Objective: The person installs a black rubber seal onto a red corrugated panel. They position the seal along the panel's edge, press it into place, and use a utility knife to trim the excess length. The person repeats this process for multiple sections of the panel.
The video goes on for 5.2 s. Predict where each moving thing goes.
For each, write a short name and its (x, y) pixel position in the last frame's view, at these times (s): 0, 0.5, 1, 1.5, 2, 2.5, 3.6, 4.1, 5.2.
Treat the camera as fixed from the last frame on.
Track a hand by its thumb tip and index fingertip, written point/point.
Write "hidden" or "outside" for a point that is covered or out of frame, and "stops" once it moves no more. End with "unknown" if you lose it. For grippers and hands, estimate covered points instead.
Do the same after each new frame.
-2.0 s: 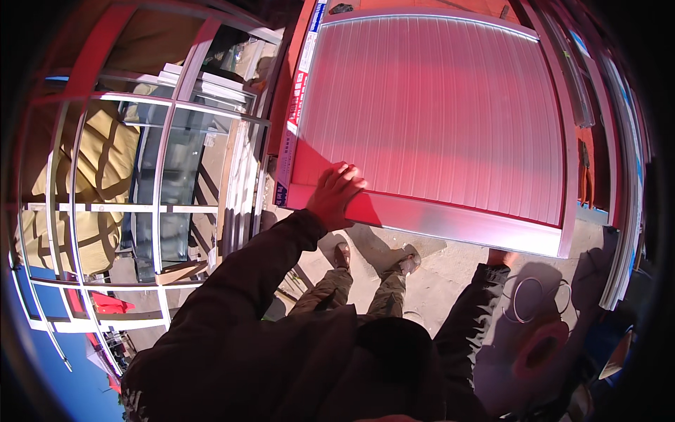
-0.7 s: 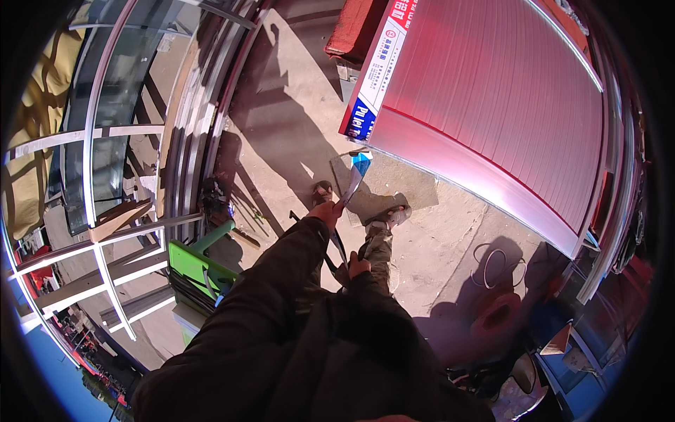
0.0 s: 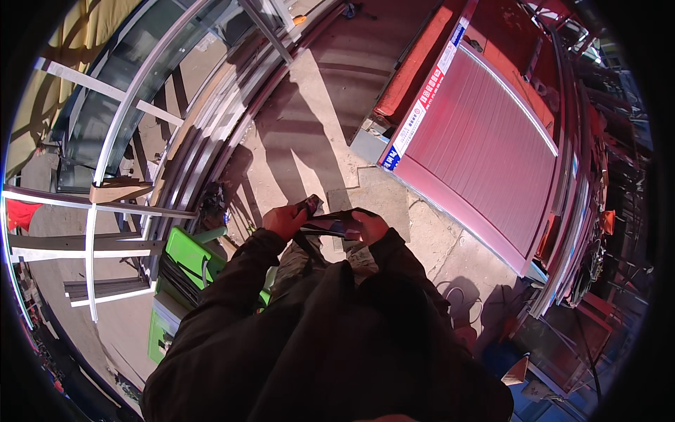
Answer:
blue and black protective film strip: (325, 220) (189, 158) (195, 155) stops
left hand: (308, 214)/(298, 223) (218, 168)/(192, 169) (381, 174)/(389, 163) (379, 173)/(390, 161) (409, 189)/(424, 183) (427, 211)/(439, 205) (458, 250)/(473, 233) (469, 251)/(480, 238) (381, 282)/(381, 289)
right hand: (355, 212)/(345, 216) (391, 239)/(389, 242) (416, 148)/(419, 119) (417, 149)/(420, 118) (441, 156)/(447, 129) (461, 170)/(467, 145) (508, 212)/(520, 196) (517, 211)/(531, 200) (502, 186)/(509, 179)

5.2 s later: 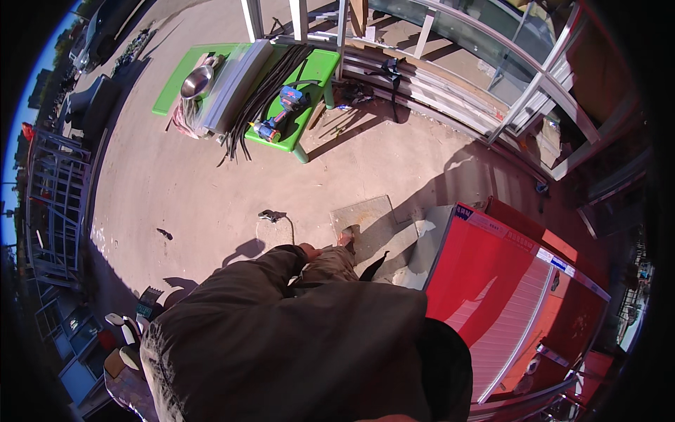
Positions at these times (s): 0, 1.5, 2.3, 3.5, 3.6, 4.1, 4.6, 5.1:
long black rubber seal: hidden (262, 95) (396, 161) (455, 299) (454, 298) (443, 312) (413, 337) (441, 333)
left hand: (324, 251)/(314, 256) (254, 97)/(252, 97) (387, 138)/(380, 137) (498, 281)/(495, 287) (500, 283)/(497, 289) (438, 289)/(428, 287) (435, 250)/(430, 243) (454, 273)/(451, 267)
right hand: (439, 356)/(445, 362) (379, 203)/(380, 205) (409, 178)/(400, 178) (437, 310)/(433, 303) (435, 304)/(432, 301) (451, 335)/(447, 334) (382, 413)/(380, 410) (450, 294)/(450, 288)

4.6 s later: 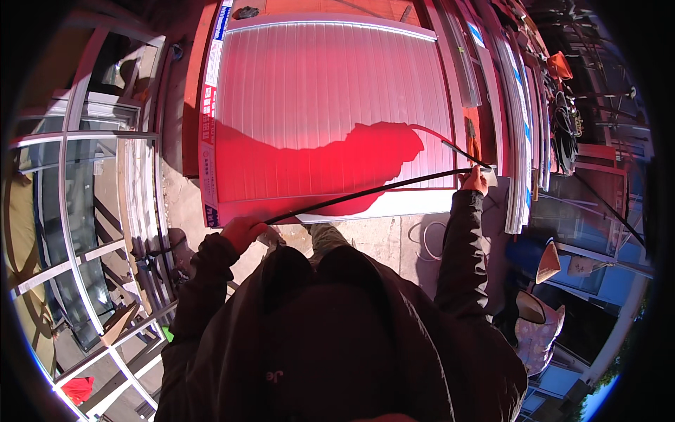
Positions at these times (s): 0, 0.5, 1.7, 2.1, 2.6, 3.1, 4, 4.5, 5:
long black rubber seal: (369, 191) (350, 173) (239, 201) (241, 199) (331, 172) (304, 180) (304, 178) (318, 188) (357, 184)
left hand: (264, 228)/(262, 230) (274, 205)/(272, 204) (232, 184)/(221, 181) (235, 184)/(215, 182) (236, 183)/(219, 182) (238, 178)/(224, 175) (265, 192)/(265, 185) (303, 201)/(299, 184) (311, 201)/(311, 184)
right hand: (474, 164)/(471, 167) (299, 196)/(293, 194) (248, 198)/(232, 195) (247, 195)/(229, 195) (240, 217)/(226, 195) (240, 220)/(231, 197) (323, 174)/(320, 169) (326, 196)/(326, 184) (320, 203)/(321, 182)

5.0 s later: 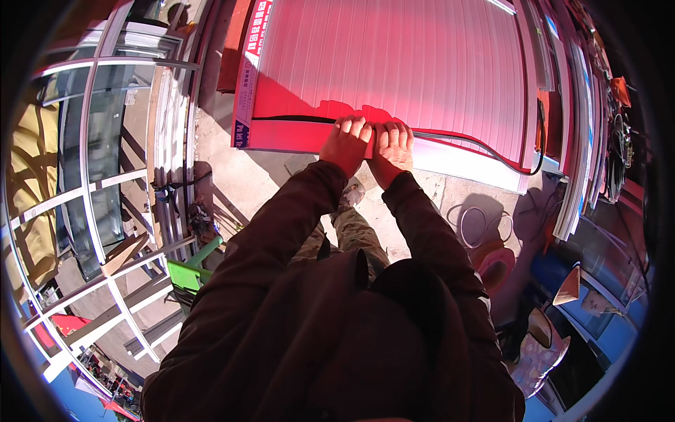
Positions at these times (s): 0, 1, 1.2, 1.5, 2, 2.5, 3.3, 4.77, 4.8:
long black rubber seal: (420, 133) (412, 130) (411, 130) (408, 129) (423, 130) (423, 132) (453, 139) (424, 137) (420, 141)
left hand: (362, 141)/(366, 122) (310, 136)/(315, 115) (309, 136)/(315, 117) (287, 134)/(292, 116) (273, 129)/(273, 116) (274, 130)/(274, 119) (297, 153)/(293, 121) (476, 150)/(475, 139) (476, 150)/(475, 139)
right hand: (372, 145)/(379, 121) (375, 147)/(383, 121) (376, 145)/(384, 122) (377, 145)/(383, 123) (379, 145)/(382, 125) (376, 147)/(380, 126) (501, 158)/(516, 155) (592, 185)/(590, 186) (592, 183)/(590, 184)

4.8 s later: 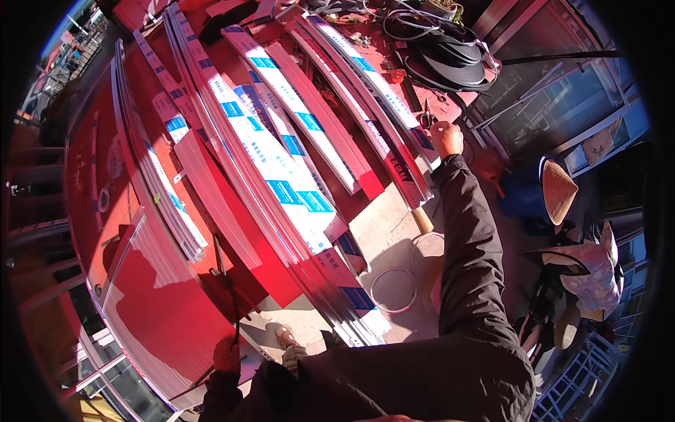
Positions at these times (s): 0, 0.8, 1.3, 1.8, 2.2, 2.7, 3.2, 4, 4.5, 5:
long black rubber seal: (209, 375) (210, 369) (205, 375) (190, 389) (185, 391) (185, 391) (185, 391) (190, 379) stops
black-handled scissors: (427, 118) (478, 179) (264, 385) (257, 371) (250, 366) (250, 357) (256, 326) (243, 251) (238, 254) (233, 261)
short black rubber seal piece: hidden hidden hidden hidden hidden (258, 285) (250, 272) (196, 261) stops
left hand: (241, 344)/(237, 334) (248, 338)/(245, 331) (264, 335)/(266, 333) (250, 348)/(257, 348) (244, 342)/(251, 345) (248, 320)/(240, 307) (241, 294)/(242, 293) (237, 332)/(234, 328) (245, 341)/(248, 338) (251, 345)/(253, 340)
right hand: (442, 128)/(445, 129) (484, 180)/(471, 163) (279, 381)/(283, 375) (264, 365)/(273, 363) (255, 363)/(264, 357) (254, 355)/(249, 337) (261, 323)/(266, 319) (252, 251)/(266, 247) (250, 247)/(257, 242) (261, 325)/(272, 321)

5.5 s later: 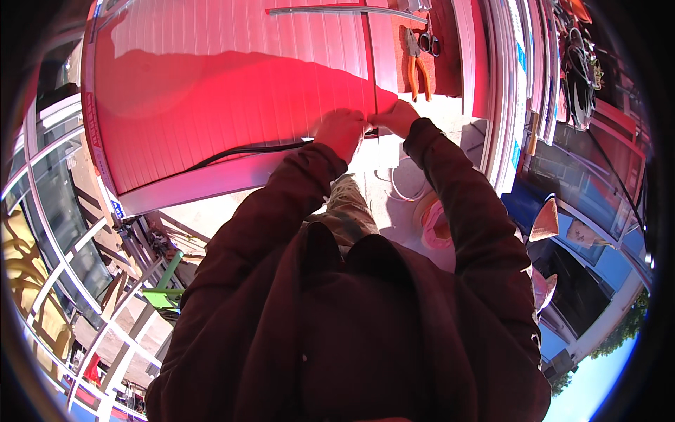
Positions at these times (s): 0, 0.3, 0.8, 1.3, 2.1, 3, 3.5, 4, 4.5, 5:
long black rubber seal: (258, 149) (267, 137) (284, 137) (294, 150) (269, 159) (200, 185) (206, 175) (205, 179) (203, 177) (199, 185)
left hand: (359, 134)/(367, 128) (361, 132)/(365, 131) (365, 147)/(368, 126) (362, 146)/(366, 126) (346, 143)/(352, 128) (277, 159)/(274, 139) (291, 155)/(289, 136) (289, 160)/(286, 139) (226, 148)/(227, 144) (229, 150)/(230, 144)
right hand: (369, 121)/(378, 121) (367, 121)/(373, 119) (365, 116)/(373, 118) (360, 113)/(372, 118) (362, 110)/(366, 113) (302, 162)/(298, 139) (303, 163)/(299, 135) (320, 159)/(318, 127) (239, 146)/(238, 140) (252, 147)/(248, 143)

